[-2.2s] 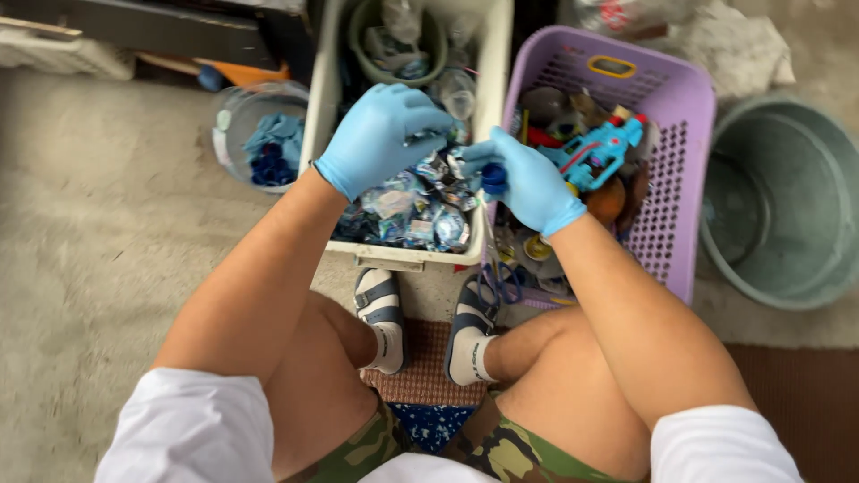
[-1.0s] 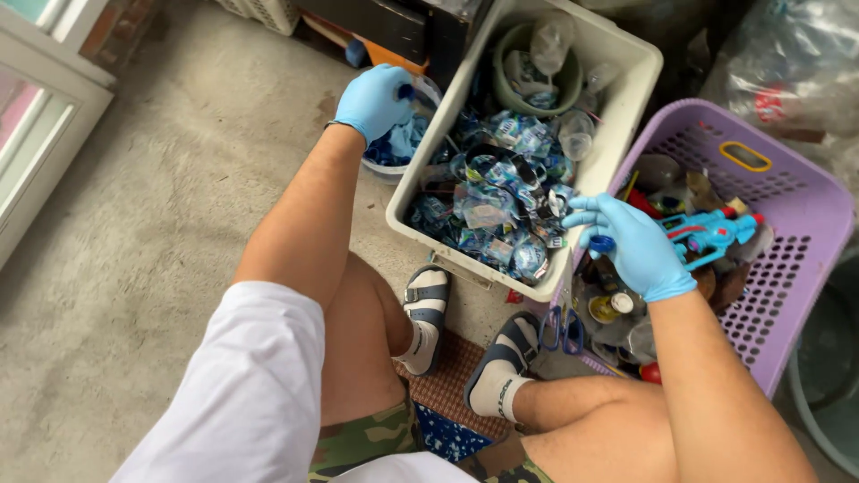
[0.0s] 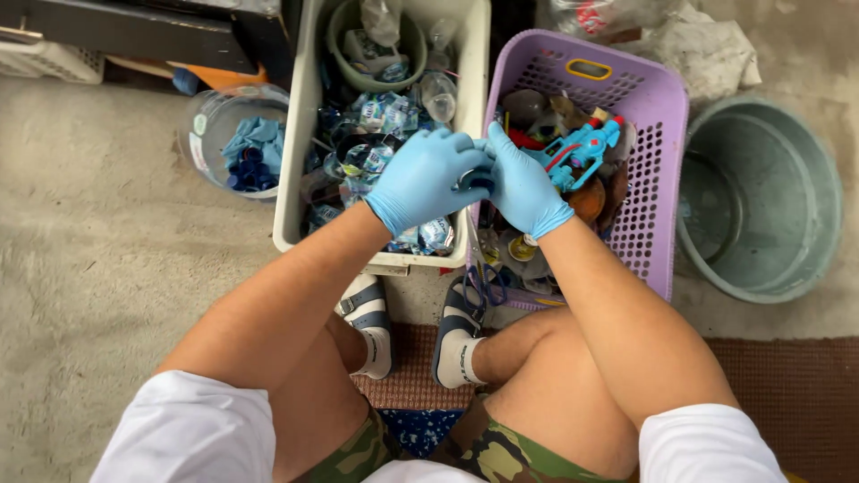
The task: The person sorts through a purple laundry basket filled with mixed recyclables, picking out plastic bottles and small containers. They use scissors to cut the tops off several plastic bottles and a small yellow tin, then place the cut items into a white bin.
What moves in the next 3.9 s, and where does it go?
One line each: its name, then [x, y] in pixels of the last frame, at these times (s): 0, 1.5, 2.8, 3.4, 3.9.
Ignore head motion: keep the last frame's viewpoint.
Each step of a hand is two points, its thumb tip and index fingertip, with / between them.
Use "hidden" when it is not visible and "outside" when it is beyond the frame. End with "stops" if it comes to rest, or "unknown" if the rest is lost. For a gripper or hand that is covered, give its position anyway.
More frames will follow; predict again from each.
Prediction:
left hand: [486, 191]/[478, 165] [281, 106]/[284, 102] [481, 248]/[482, 240] [531, 187]/[541, 172] [530, 196]/[527, 198]
right hand: [490, 125]/[456, 146] [515, 124]/[483, 141] [547, 237]/[546, 228] [547, 230]/[549, 233] [522, 243]/[536, 227]

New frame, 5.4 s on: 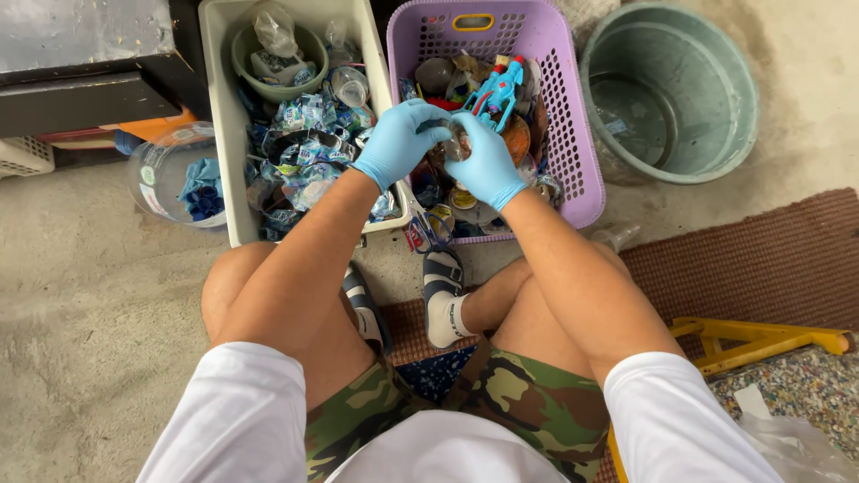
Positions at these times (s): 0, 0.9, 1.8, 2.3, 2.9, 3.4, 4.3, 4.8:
small crushed clear bottle: [451, 141] [399, 90] [339, 105] [358, 120] [359, 65] [352, 25] [305, 26] [327, 42]
blue-handled scissors: [423, 223] [423, 223] [423, 223] [423, 223] [409, 208] [430, 117] [378, 114] [391, 123]
orange and white bottle label: hidden hidden hidden [360, 129] [358, 69] [355, 33] [314, 17] [337, 38]
left hand: [452, 131]/[450, 116] [260, 88]/[254, 98] [266, 92]/[284, 85] [354, 111]/[348, 89] [347, 48]/[366, 47] [333, 26]/outside [317, 22]/outside [350, 42]/[334, 6]
right hand: [447, 157]/[445, 123] [388, 115]/[388, 75] [310, 118]/[335, 83] [352, 152]/[352, 90] [421, 228]/[425, 216] [446, 153]/[423, 125] [388, 136]/[369, 133] [384, 149]/[383, 135]

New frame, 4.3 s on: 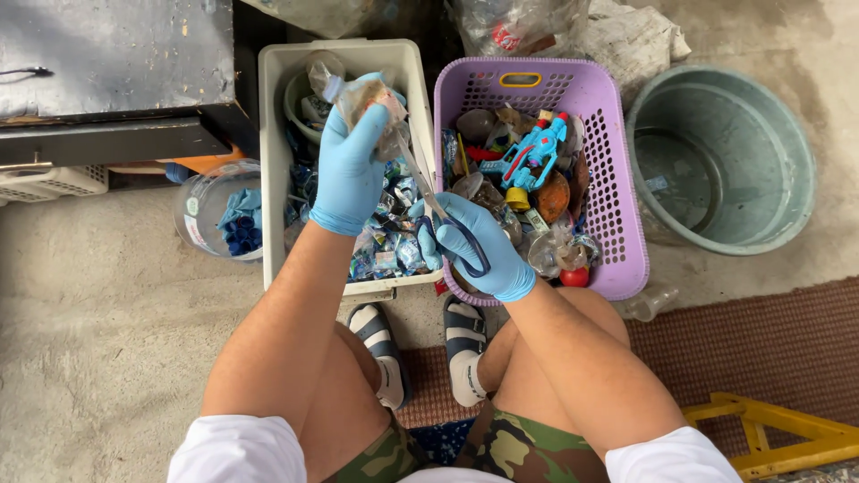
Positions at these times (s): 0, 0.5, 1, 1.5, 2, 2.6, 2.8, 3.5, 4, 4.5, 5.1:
small crushed clear bottle: [368, 110] [388, 128] [346, 108] [368, 114] [364, 112] [368, 114] [368, 116] [392, 131] [457, 158] [457, 162] [469, 164]
blue-handled scissors: [434, 208] [443, 209] [462, 228] [443, 255] [444, 258] [443, 270] [450, 266] stops
orange and white bottle label: [377, 102] [397, 124] hidden hidden hidden hidden hidden [394, 129] [464, 165] [461, 171] [443, 174]
left hand: [380, 109]/[377, 83] [411, 129]/[398, 94] [356, 106]/[351, 86] [380, 110]/[377, 92] [377, 108]/[374, 90] [382, 114]/[379, 99] [382, 115]/[380, 102] [408, 132]/[401, 118] [459, 167]/[425, 154] [442, 162]/[438, 167] [428, 161]/[429, 169]
right hand: [442, 231]/[421, 218] [432, 230]/[432, 215] [459, 249]/[470, 240] [451, 277]/[463, 282] [441, 289]/[462, 284] [466, 278]/[464, 283] [466, 271]/[473, 278] [429, 227]/[433, 191] [450, 174]/[464, 151] [469, 178]/[468, 151] [482, 178]/[479, 144]

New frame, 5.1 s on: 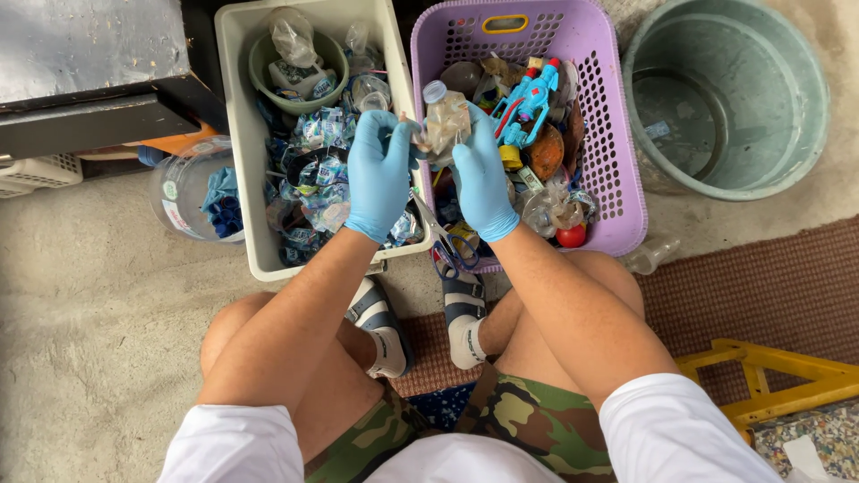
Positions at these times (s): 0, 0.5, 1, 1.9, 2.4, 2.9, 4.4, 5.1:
small crushed clear bottle: [446, 123] [445, 125] [429, 132] [445, 127] [456, 118] [660, 110] hidden hidden
orange and white bottle label: [419, 137] [426, 145] [406, 134] [297, 144] hidden hidden hidden hidden
left hand: [402, 123]/[403, 132] [451, 148]/[424, 117] [416, 136]/[403, 129] [287, 147]/[294, 139] [311, 115]/[305, 101] [439, 155]/[427, 126] [449, 162]/[438, 124] [484, 157]/[484, 148]
right hand: [460, 138]/[456, 100] [467, 119]/[445, 99] [439, 124]/[445, 115] [445, 137]/[439, 112] [453, 129]/[450, 101] [660, 105]/[653, 105] [632, 187]/[638, 188] [658, 212]/[659, 206]

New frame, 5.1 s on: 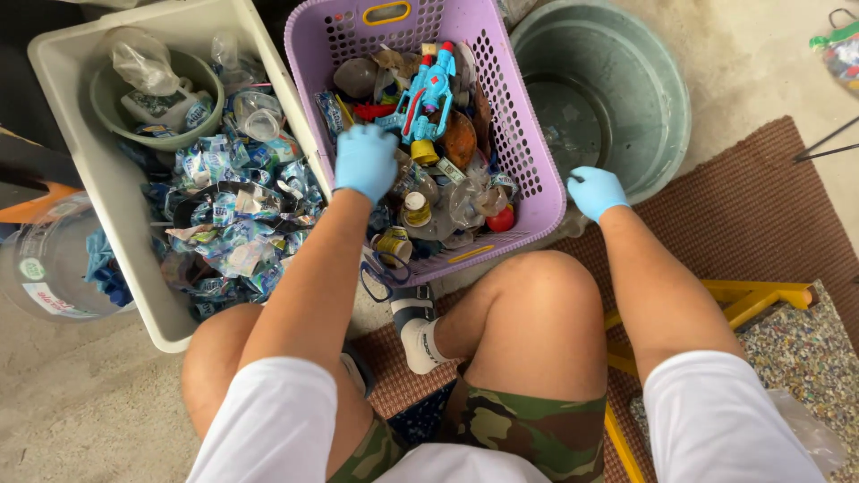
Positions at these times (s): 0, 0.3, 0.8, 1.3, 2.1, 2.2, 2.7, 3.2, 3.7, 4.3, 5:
blue-handled scissors: [372, 266] [372, 266] [372, 266] [357, 265] [342, 171] [317, 211] [271, 269] [277, 240] [333, 212] [351, 245] [364, 269]
tall dirty clear bottle: [409, 181] [393, 168] [360, 142] [315, 107] [63, 198] [71, 204] [115, 176] [121, 167] [75, 167] [137, 181] [213, 191]
blue and yellow bottle label: hidden hidden hidden [320, 87] [110, 130] [118, 134] [153, 134] [165, 131] hidden hidden [241, 176]
left hand: [390, 158]/[388, 148] [414, 181]/[423, 173] [411, 160]/[409, 163] [318, 107]/[300, 102] [131, 181]/[93, 122] [118, 175]/[81, 101] [114, 136]/[108, 105] [132, 129]/[121, 90] [67, 128]/[39, 103] [165, 139]/[132, 103] [229, 155]/[239, 145]
right hand: [569, 181]/[569, 173] [546, 152]/[550, 144] [459, 177]/[456, 166] [378, 288]/[376, 264] [342, 198]/[332, 164] [331, 216]/[310, 201] [280, 265]/[274, 269] [280, 245]/[279, 249] [334, 229]/[336, 204] [381, 263]/[381, 263] [314, 196]/[316, 151]

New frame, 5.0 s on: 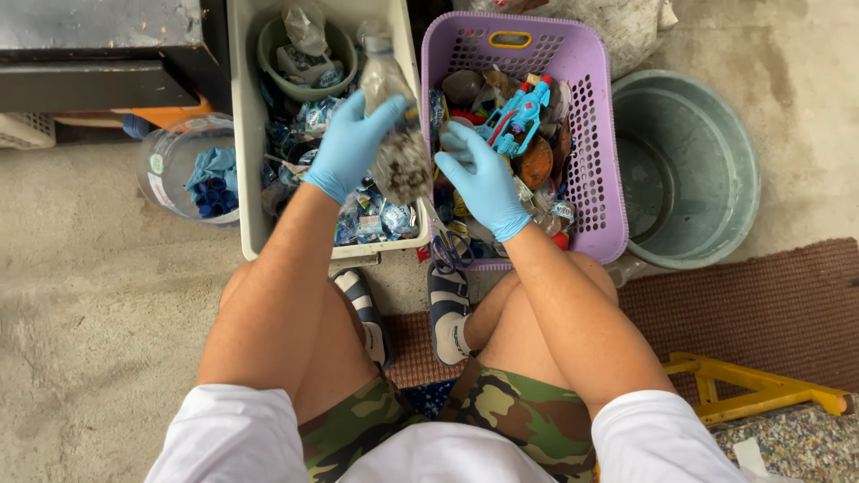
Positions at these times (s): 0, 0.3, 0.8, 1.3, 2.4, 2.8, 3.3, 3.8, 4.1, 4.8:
tall dirty clear bottle: [392, 121] [434, 133] [444, 124] [445, 128] [456, 132] [449, 130] [542, 126] [659, 218] [638, 238] hidden
blue and yellow bottle label: [400, 121] [447, 125] [457, 121] [460, 122] [353, 136] hidden hidden hidden hidden hidden
left hand: [403, 100]/[405, 97] [476, 134]/[421, 77] [421, 122]/[418, 124] [435, 122]/[425, 119] [337, 116]/[346, 110] [296, 128]/[272, 106] [420, 112]/[415, 93] [499, 134]/[501, 112] [508, 154]/[515, 144] [505, 165]/[502, 144]
right hand: [440, 157]/[449, 124] [445, 142]/[442, 135] [457, 141]/[452, 137] [454, 136]/[457, 111] [453, 180]/[427, 148] [443, 177]/[431, 146] [534, 137]/[535, 127] [665, 216]/[661, 217] [654, 234]/[649, 234] [548, 218]/[540, 192]

